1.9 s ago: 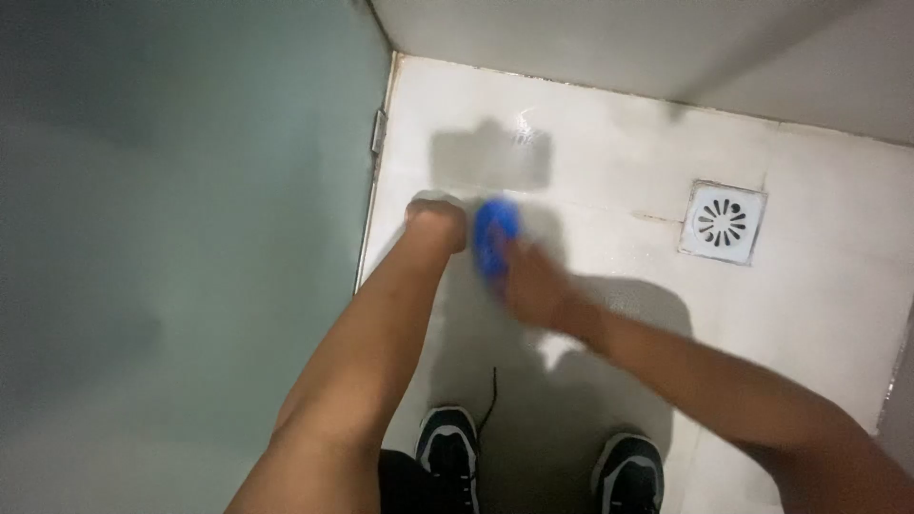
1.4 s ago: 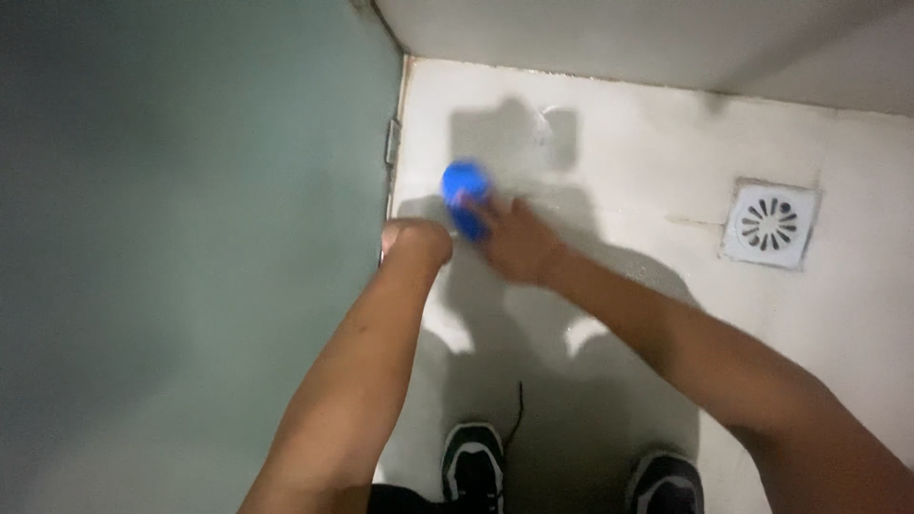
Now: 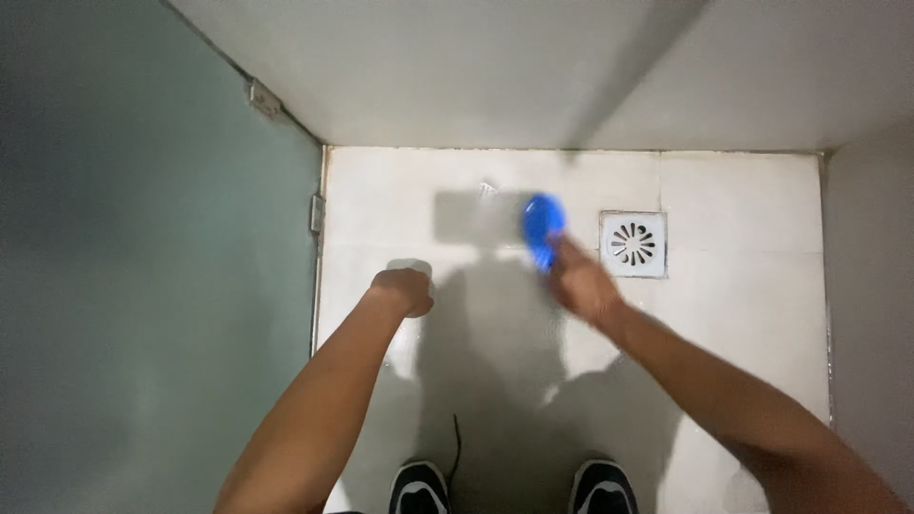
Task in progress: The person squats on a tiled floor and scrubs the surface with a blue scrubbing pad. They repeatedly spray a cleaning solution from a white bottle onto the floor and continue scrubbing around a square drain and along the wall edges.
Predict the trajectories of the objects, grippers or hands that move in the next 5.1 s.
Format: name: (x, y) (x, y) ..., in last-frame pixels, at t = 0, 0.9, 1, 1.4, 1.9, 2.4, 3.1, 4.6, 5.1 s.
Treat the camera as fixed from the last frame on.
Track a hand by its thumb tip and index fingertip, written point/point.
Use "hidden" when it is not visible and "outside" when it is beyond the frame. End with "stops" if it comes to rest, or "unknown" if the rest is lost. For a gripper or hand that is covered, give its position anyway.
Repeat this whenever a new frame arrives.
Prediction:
blue oval scrubbing brush: (544, 233) (570, 243) (552, 269) (554, 246) (590, 246) (579, 246) (537, 331) (585, 297) (553, 311)
left hand: (424, 301)/(412, 299) (438, 297)/(428, 301) (437, 300)/(426, 300) (437, 299)/(426, 299) (443, 306)/(434, 307) (444, 305)/(436, 300) (447, 298)/(435, 297) stops
right hand: (554, 277)/(554, 255) (559, 265)/(574, 224) (544, 293)/(539, 261) (551, 273)/(552, 239) (582, 270)/(586, 242) (569, 269)/(576, 240) (546, 357)/(533, 333) (584, 320)/(577, 291) (559, 340)/(549, 311)

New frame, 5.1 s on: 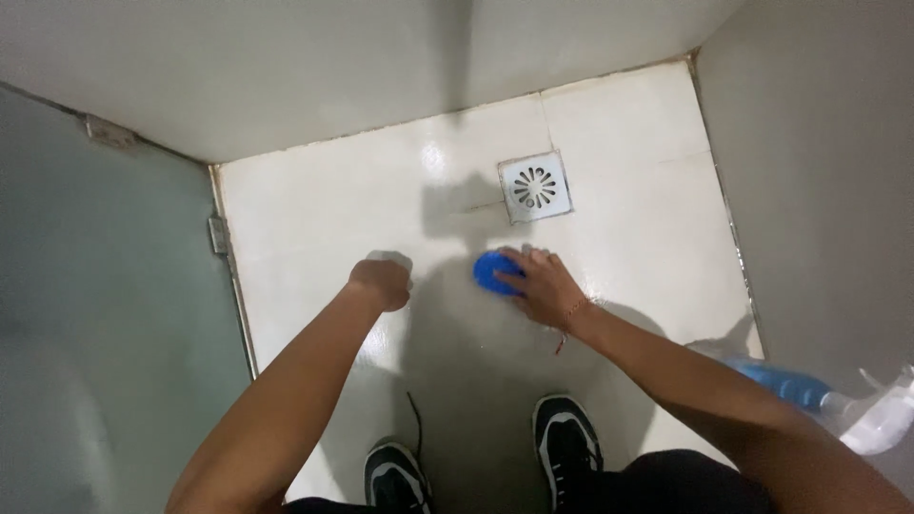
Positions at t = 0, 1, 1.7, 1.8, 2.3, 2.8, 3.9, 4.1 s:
blue oval scrubbing brush: (501, 273) (475, 280) (493, 232) (519, 203) (505, 212) (494, 224) (499, 247) (469, 319)
left hand: (402, 283)/(391, 289) (400, 287)/(392, 295) (401, 292)/(393, 299) (400, 294)/(392, 299) (401, 300)/(392, 304) stops
right hand: (514, 298)/(499, 274) (490, 300)/(469, 282) (482, 233)/(491, 217) (518, 230)/(514, 199) (510, 238)/(503, 211) (498, 247)/(488, 219) (513, 271)/(498, 247) (489, 328)/(466, 315)

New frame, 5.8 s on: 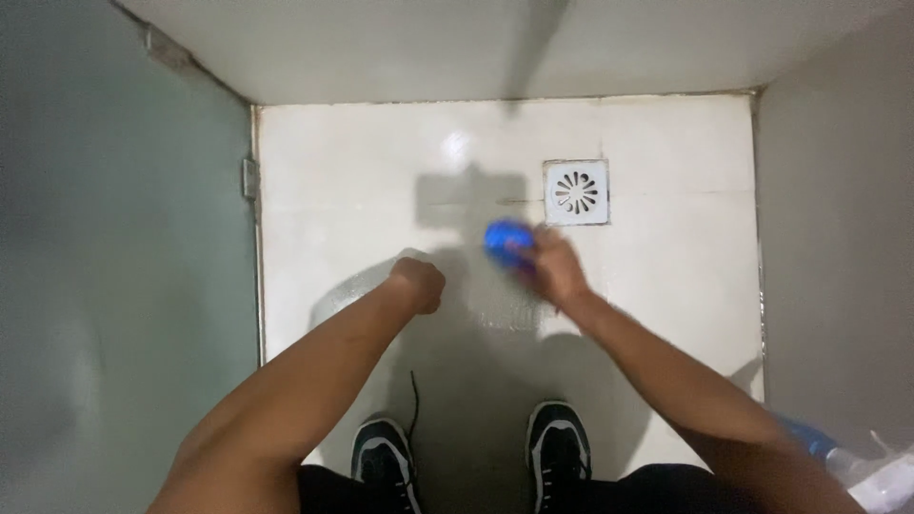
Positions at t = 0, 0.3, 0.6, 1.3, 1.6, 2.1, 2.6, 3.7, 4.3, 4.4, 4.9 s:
blue oval scrubbing brush: (511, 246) (488, 275) (518, 204) (481, 294) (513, 219) (518, 216) (515, 243) (476, 267) (465, 298) (486, 246) (496, 245)
left hand: (424, 295)/(416, 300) (416, 292)/(411, 299) (421, 298)/(413, 301) (405, 300)/(408, 297) (407, 304)/(410, 303) (412, 300)/(412, 300) (416, 295)/(416, 292) (418, 286)/(413, 288) (427, 284)/(423, 279) (430, 287)/(426, 282) (422, 286)/(422, 288)
right hand: (524, 246)/(516, 236) (482, 267)/(487, 243) (521, 231)/(514, 209) (487, 293)/(481, 286) (512, 231)/(513, 215) (525, 241)/(516, 225) (517, 265)/(508, 247) (497, 277)/(480, 264) (479, 306)/(467, 289) (491, 261)/(484, 241) (509, 269)/(498, 244)

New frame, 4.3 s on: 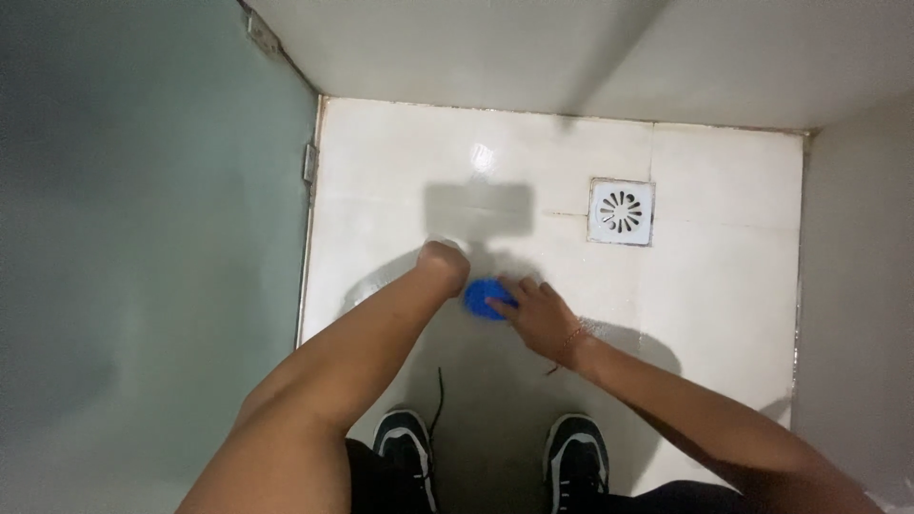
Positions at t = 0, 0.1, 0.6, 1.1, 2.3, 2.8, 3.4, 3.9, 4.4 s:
blue oval scrubbing brush: (491, 298) (519, 250) (527, 251) (534, 257) (567, 240) (564, 233) (564, 244) (559, 247) (581, 246)
right hand: (504, 308)/(494, 289) (523, 265)/(517, 244) (536, 276)/(529, 250) (541, 283)/(538, 257) (560, 271)/(558, 244) (558, 267)/(554, 239) (556, 264)/(559, 238) (552, 268)/(554, 246) (571, 271)/(574, 245)

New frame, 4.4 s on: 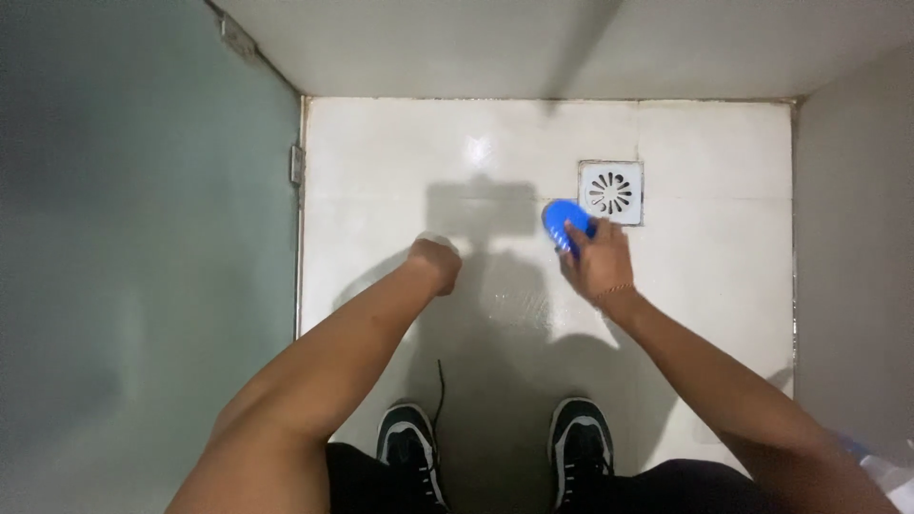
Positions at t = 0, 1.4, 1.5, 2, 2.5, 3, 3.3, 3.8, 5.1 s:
blue oval scrubbing brush: (568, 228) (520, 250) (561, 214) (549, 231) (564, 239) (624, 246) (592, 275) (619, 273) (711, 185)
left hand: (443, 279)/(437, 276) (447, 276)/(441, 278) (444, 277)/(438, 279) (448, 281)/(441, 281) (440, 279)/(431, 278) (429, 272)/(419, 274) (424, 272)/(414, 275) (427, 275)/(422, 276) (425, 282)/(420, 283)
right hand: (561, 254)/(561, 228) (530, 272)/(526, 253) (555, 247)/(556, 218) (553, 257)/(548, 238) (559, 264)/(562, 240) (612, 273)/(620, 247) (598, 296)/(595, 269) (619, 295)/(627, 274) (684, 204)/(705, 184)

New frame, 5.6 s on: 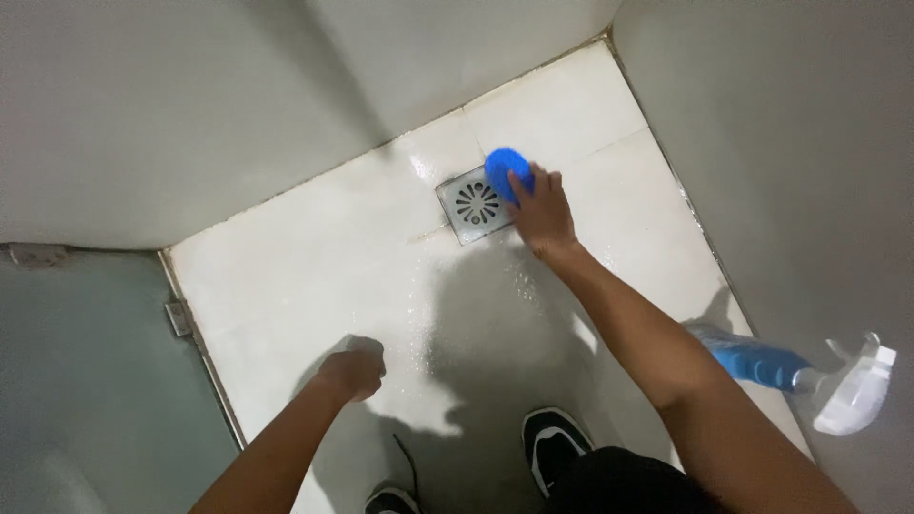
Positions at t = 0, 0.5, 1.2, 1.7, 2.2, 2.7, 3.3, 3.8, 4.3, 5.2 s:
blue oval scrubbing brush: (510, 176) (492, 192) (487, 221) (453, 200) (426, 232) (381, 229) (395, 269) (422, 360) (399, 352) (253, 267)
left hand: (374, 376)/(370, 373) (363, 379)/(359, 377) (360, 380)/(352, 380) (355, 373)/(348, 375) (382, 343)/(378, 346) (353, 305)/(351, 305) (366, 327)/(363, 333) (375, 339)/(367, 333) (318, 311)/(313, 326) (315, 349)/(312, 349)
right hand: (506, 207)/(509, 177) (488, 223)/(491, 193) (480, 227)/(497, 213) (464, 227)/(453, 200) (436, 255)/(430, 236) (404, 258)/(381, 234) (416, 287)/(395, 264) (445, 362)/(424, 349) (425, 354)/(398, 342) (283, 273)/(257, 268)

